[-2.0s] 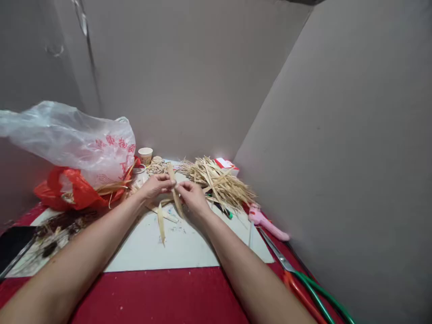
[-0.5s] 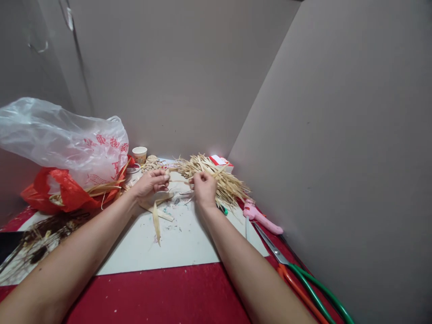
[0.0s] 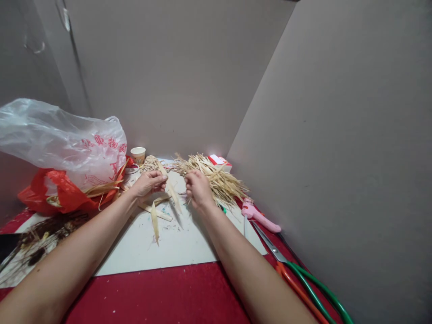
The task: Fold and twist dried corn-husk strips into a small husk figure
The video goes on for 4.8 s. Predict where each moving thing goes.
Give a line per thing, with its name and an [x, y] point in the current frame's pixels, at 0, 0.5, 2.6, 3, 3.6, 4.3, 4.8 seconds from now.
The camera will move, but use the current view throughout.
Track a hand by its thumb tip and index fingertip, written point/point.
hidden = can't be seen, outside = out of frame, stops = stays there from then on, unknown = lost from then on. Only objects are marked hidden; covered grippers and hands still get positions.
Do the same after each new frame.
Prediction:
pale dried corn husk: [170, 189] [170, 190] [221, 158] hidden hidden hidden hidden
yellowish tapered corn husk: [155, 221] [155, 221] [155, 221] [147, 199] [164, 189] [156, 195] [162, 194]
left hand: [168, 178]/[163, 180] [171, 184]/[169, 185] [164, 195]/[157, 195] [163, 181]/[160, 185] [166, 185]/[161, 184] [164, 177]/[159, 180] [162, 182]/[159, 185]
right hand: [186, 175]/[189, 175] [170, 185]/[175, 190] [215, 163]/[215, 159] [165, 169]/[168, 178] [166, 178]/[169, 183] [159, 183]/[162, 183] [162, 184]/[166, 180]

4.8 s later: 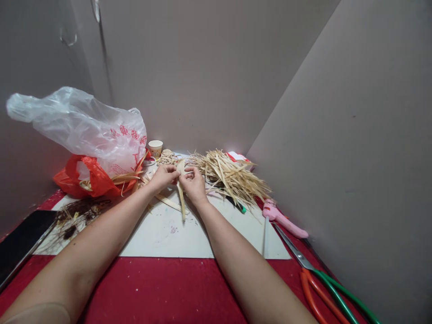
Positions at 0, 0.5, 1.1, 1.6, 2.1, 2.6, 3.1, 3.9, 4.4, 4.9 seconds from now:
yellowish tapered corn husk: [180, 186] [181, 187] [177, 187] [175, 188] [177, 178] [170, 169] [180, 187] [185, 190] [242, 164] [255, 141]
left hand: [181, 174]/[178, 177] [183, 176]/[179, 177] [182, 176]/[177, 178] [183, 178]/[179, 179] [180, 169]/[174, 172] [176, 167]/[168, 169] [184, 175]/[179, 174] [186, 178]/[182, 179] [175, 162]/[169, 163] [177, 165]/[172, 166]
right hand: [180, 176]/[185, 172] [182, 173]/[183, 172] [181, 175]/[183, 177] [181, 176]/[184, 179] [193, 170]/[195, 171] [266, 140]/[273, 142] [183, 174]/[186, 178] [184, 177]/[190, 181] unknown

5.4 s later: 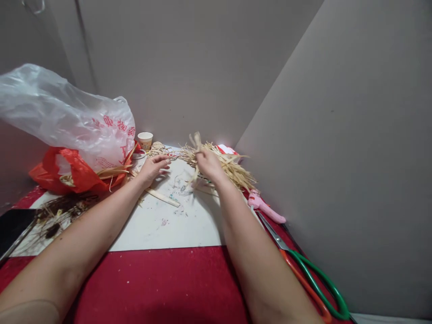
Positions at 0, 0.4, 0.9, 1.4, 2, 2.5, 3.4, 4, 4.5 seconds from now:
yellowish tapered corn husk: [198, 160] [211, 160] hidden hidden hidden hidden hidden hidden hidden
long cream corn husk: [163, 197] [163, 197] [155, 186] [193, 169] [174, 157] [165, 168] [170, 172] [169, 176] [164, 177]
left hand: [172, 162]/[170, 160] [162, 157]/[162, 154] [150, 151]/[152, 147] [161, 153]/[164, 152] [170, 165]/[169, 166] [170, 162]/[165, 165] [172, 166]/[168, 168] [171, 172]/[169, 171] [168, 169]/[168, 170]
right hand: [197, 152]/[194, 157] [206, 152]/[210, 150] [165, 189]/[165, 191] [182, 167]/[179, 163] [169, 159]/[175, 165] [167, 163]/[170, 166] [171, 162]/[172, 165] [169, 165]/[173, 168] [167, 166]/[172, 167]

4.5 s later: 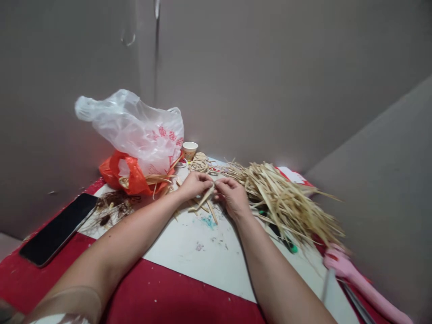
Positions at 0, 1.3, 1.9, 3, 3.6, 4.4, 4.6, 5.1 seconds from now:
long cream corn husk: [208, 193] [215, 186] [215, 183] [204, 181] [235, 184] [202, 191] [211, 198] [214, 189]
left hand: [213, 185]/[214, 186] [213, 185]/[215, 184] [212, 185]/[213, 187] [204, 165]/[198, 165] [230, 183]/[224, 178] [193, 164]/[192, 160] [196, 165]/[195, 161] [217, 179]/[211, 179]
right hand: [213, 182]/[218, 183] [214, 182]/[216, 184] [212, 182]/[217, 186] [266, 168]/[270, 173] [228, 168]/[227, 178] [206, 195]/[206, 194] [210, 186]/[209, 189] [215, 181]/[215, 184]

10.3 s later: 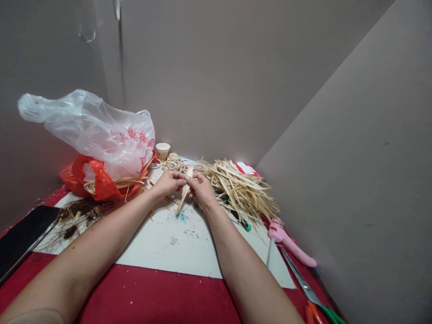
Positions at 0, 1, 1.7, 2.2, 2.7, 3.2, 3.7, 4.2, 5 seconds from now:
long cream corn husk: [186, 188] [183, 188] [184, 182] [182, 179] [182, 184] [186, 187] [187, 186] [236, 170] [235, 172]
left hand: [189, 183]/[187, 183] [188, 182]/[183, 183] [189, 175]/[183, 176] [186, 173]/[179, 176] [188, 176]/[179, 174] [191, 181]/[186, 181] [192, 179]/[187, 179] [178, 167]/[172, 166] [164, 162]/[163, 160]
right hand: [185, 176]/[190, 180] [186, 180]/[190, 182] [190, 175]/[193, 176] [193, 169]/[196, 174] unknown

